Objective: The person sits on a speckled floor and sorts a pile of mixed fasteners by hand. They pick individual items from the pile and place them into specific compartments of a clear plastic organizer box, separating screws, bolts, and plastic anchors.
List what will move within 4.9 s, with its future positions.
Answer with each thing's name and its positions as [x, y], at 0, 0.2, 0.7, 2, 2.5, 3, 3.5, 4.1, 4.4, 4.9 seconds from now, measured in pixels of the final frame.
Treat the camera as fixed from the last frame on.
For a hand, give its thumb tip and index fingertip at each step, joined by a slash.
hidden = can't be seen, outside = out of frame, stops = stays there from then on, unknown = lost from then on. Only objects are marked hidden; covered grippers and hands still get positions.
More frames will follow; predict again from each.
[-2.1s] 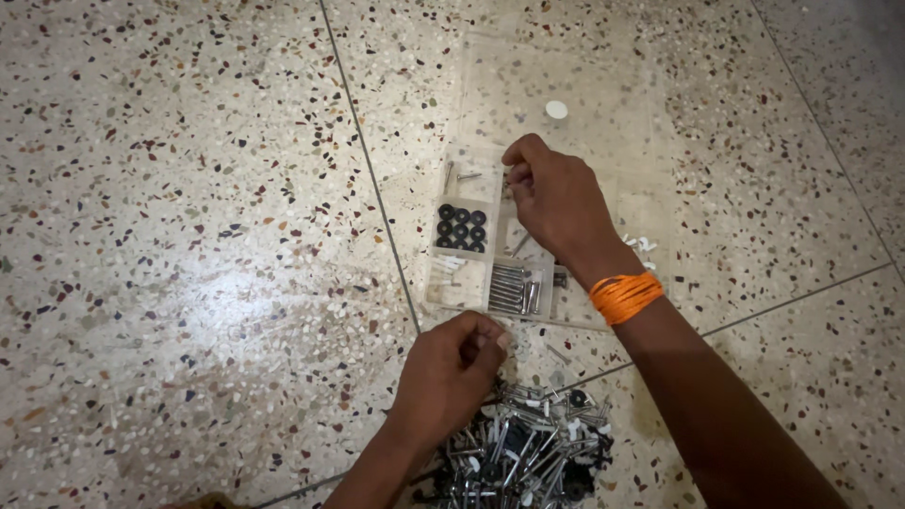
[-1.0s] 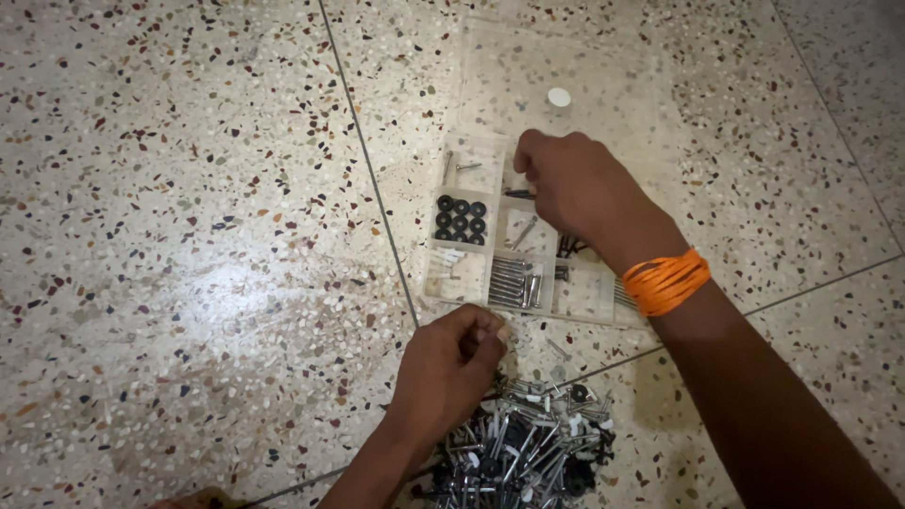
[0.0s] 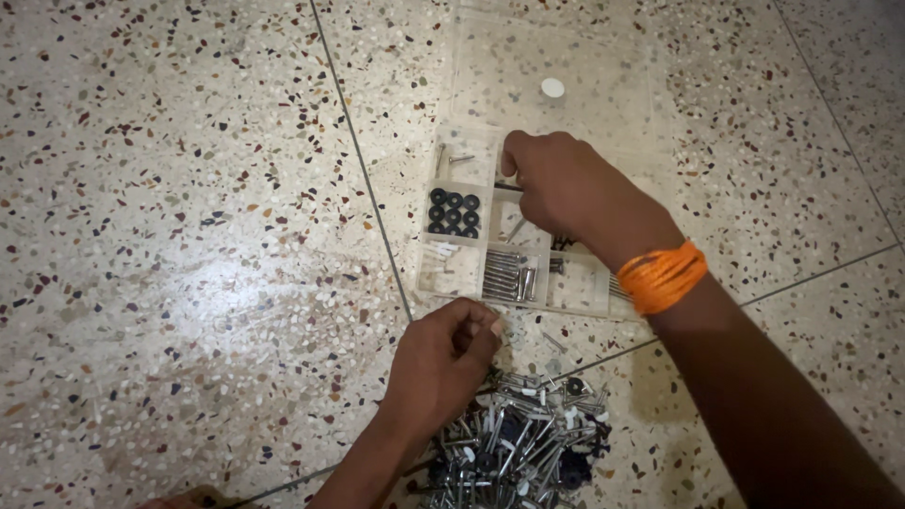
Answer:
short dark bolt: hidden hidden hidden hidden hidden [549, 318] [573, 284] [582, 282] stops
right hand: [536, 189]/[517, 170] [529, 184]/[527, 170] [529, 370]/[523, 356] [489, 377]/[502, 361] [510, 357]/[514, 353] [566, 324]/[566, 310] [583, 291]/[584, 279] [584, 309]/[572, 284] [609, 305]/[597, 279] [606, 294]/[619, 271]

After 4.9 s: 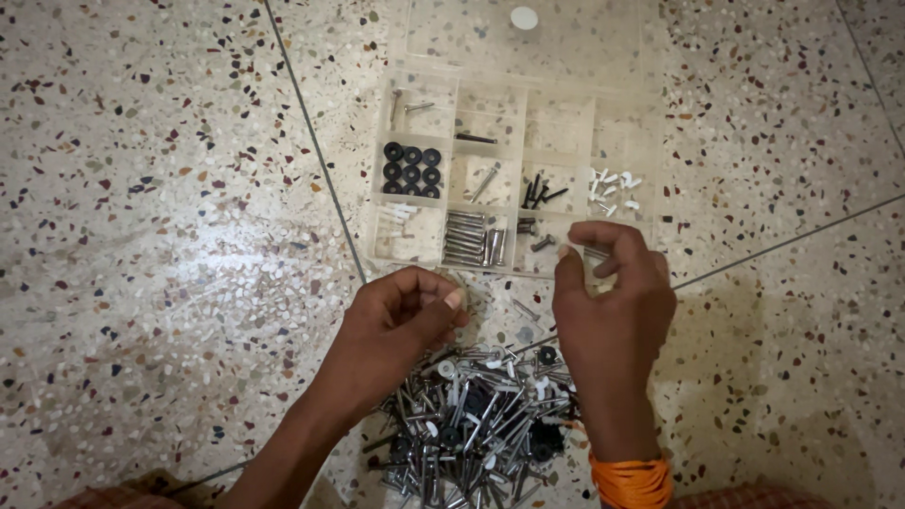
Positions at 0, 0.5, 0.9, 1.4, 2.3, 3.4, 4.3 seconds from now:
short dark bolt: [543, 243] [534, 244] [528, 247] [520, 250] stops
left hand: [456, 298]/[460, 304] [458, 300]/[462, 304] [460, 298]/[462, 304] [464, 306]/[466, 303] [443, 297]/[444, 292] [457, 325]/[460, 315] [456, 324]/[471, 289]
right hand: [565, 256]/[579, 231] [539, 245]/[550, 234] [540, 235]/[566, 201] [558, 255]/[555, 227] [548, 285]/[535, 241] [509, 367]/[507, 346] [557, 316]/[556, 296]

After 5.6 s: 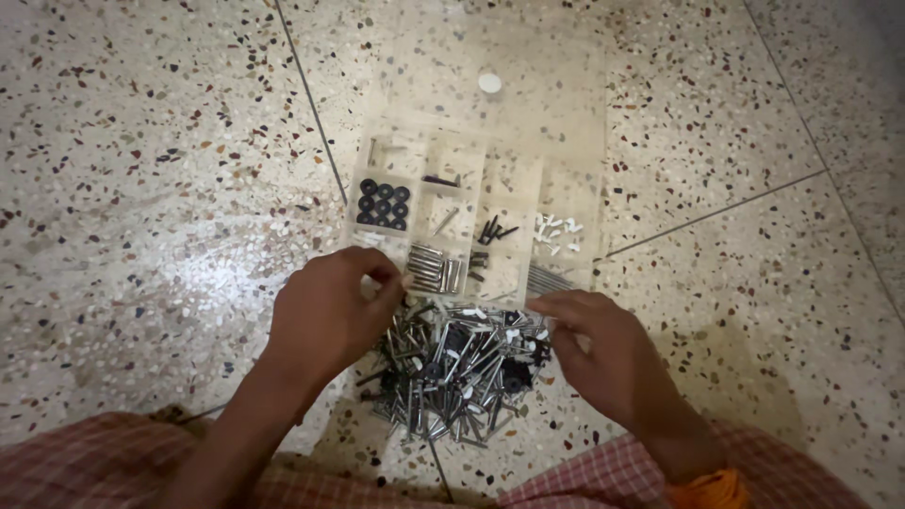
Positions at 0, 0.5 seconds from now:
left hand: [407, 281]/[393, 282] [366, 305]/[341, 294]
right hand: [563, 325]/[538, 302] [514, 369]/[571, 328]

